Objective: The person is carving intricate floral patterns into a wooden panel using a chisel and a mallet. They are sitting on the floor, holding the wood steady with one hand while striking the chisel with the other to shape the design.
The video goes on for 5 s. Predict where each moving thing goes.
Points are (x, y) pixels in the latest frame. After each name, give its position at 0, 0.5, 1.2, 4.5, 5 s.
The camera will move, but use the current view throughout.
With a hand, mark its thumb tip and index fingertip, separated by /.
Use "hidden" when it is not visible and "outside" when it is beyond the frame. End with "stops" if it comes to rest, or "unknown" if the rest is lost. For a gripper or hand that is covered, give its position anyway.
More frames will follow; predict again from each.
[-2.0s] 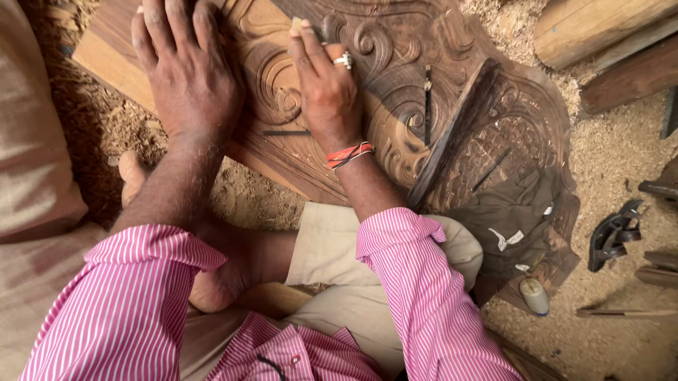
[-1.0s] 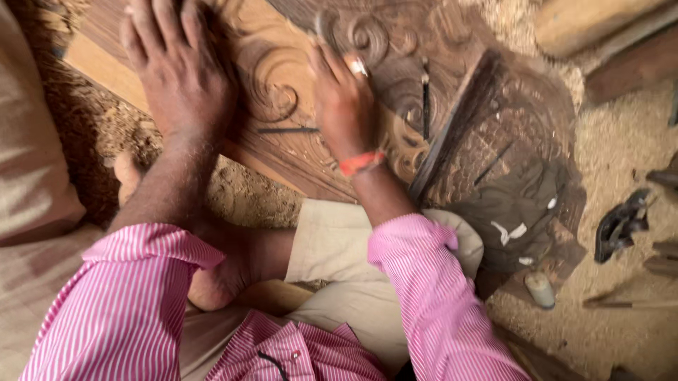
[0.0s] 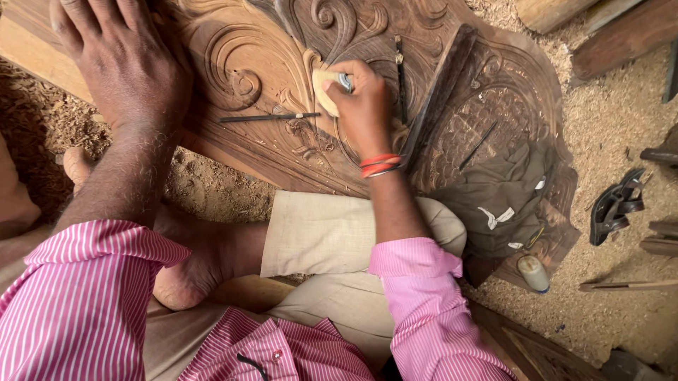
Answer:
folded yellowish sandpaper: (329, 90) (338, 87) (329, 113) hidden (349, 9)
left hand: (142, 24)/outside (130, 38)/outside (129, 39)/outside (139, 23)/outside (127, 16)/outside
right hand: (328, 81)/(333, 71) (337, 84)/(341, 71) (330, 110)/(335, 97) unknown

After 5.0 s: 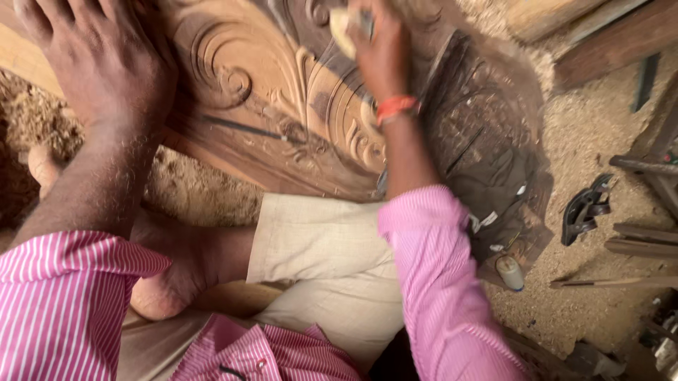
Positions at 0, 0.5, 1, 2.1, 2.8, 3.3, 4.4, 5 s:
folded yellowish sandpaper: (346, 30) (352, 52) (357, 50) (350, 22) (347, 24) (314, 8) (339, 12) (352, 41)
left hand: (122, 24)/outside (126, 28)/outside (124, 21)/outside (123, 8)/outside outside (128, 10)/outside (136, 1)/outside (130, 6)/outside
right hand: (349, 29)/(356, 16) (351, 56)/(361, 41) (344, 68)/(362, 35) (341, 47)/(355, 15) (336, 49)/(346, 16) (322, 33)/(323, 3) (355, 33)/(346, 2) outside/(354, 11)

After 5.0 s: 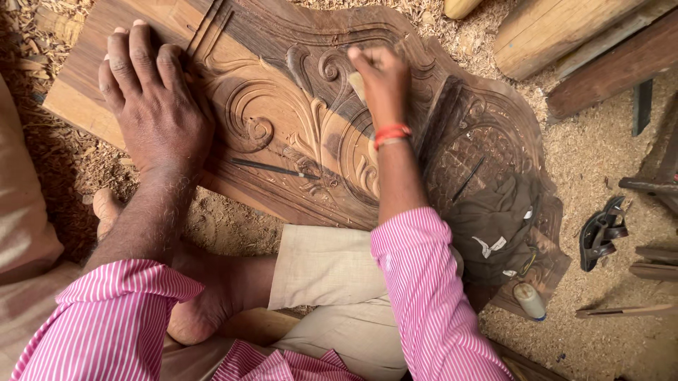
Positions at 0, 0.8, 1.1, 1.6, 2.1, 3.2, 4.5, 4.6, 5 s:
folded yellowish sandpaper: (358, 86) (396, 97) (354, 68) (346, 46) hidden hidden (351, 33) (353, 40) (361, 70)
right hand: (352, 51)/(359, 62) (398, 67)/(375, 86) (372, 59)/(366, 51) (358, 44)/(345, 38) (360, 46)/(346, 37) (372, 51)/(368, 37) (375, 27)/(379, 25) (402, 21)/(408, 19) (365, 77)/(362, 61)

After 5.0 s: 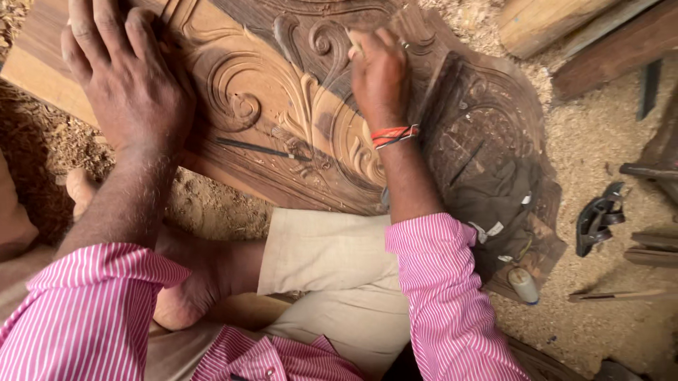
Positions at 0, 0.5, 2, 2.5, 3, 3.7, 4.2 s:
folded yellowish sandpaper: (354, 44) (328, 103) (347, 184) (391, 84) (311, 174) hidden hidden
dark wooden mallet stick: (435, 101) (435, 101) (435, 101) (435, 101) (435, 101) (395, 168) (414, 172)
thin dark steel chisel: (264, 149) (264, 149) (264, 149) (264, 149) (264, 149) (264, 172) (264, 178)
left hand: (150, 53)/(138, 34) (142, 55)/(112, 9) (138, 65)/(127, 63) (203, 174)/(199, 161) (215, 175)/(208, 139) (230, 160)/(221, 147) (220, 165)/(226, 146)
right hand: (358, 52)/(355, 34) (331, 100)/(334, 90) (349, 180)/(346, 165) (391, 90)/(395, 77) (316, 167)/(317, 159) (394, 118)/(421, 108) (406, 120)/(407, 117)

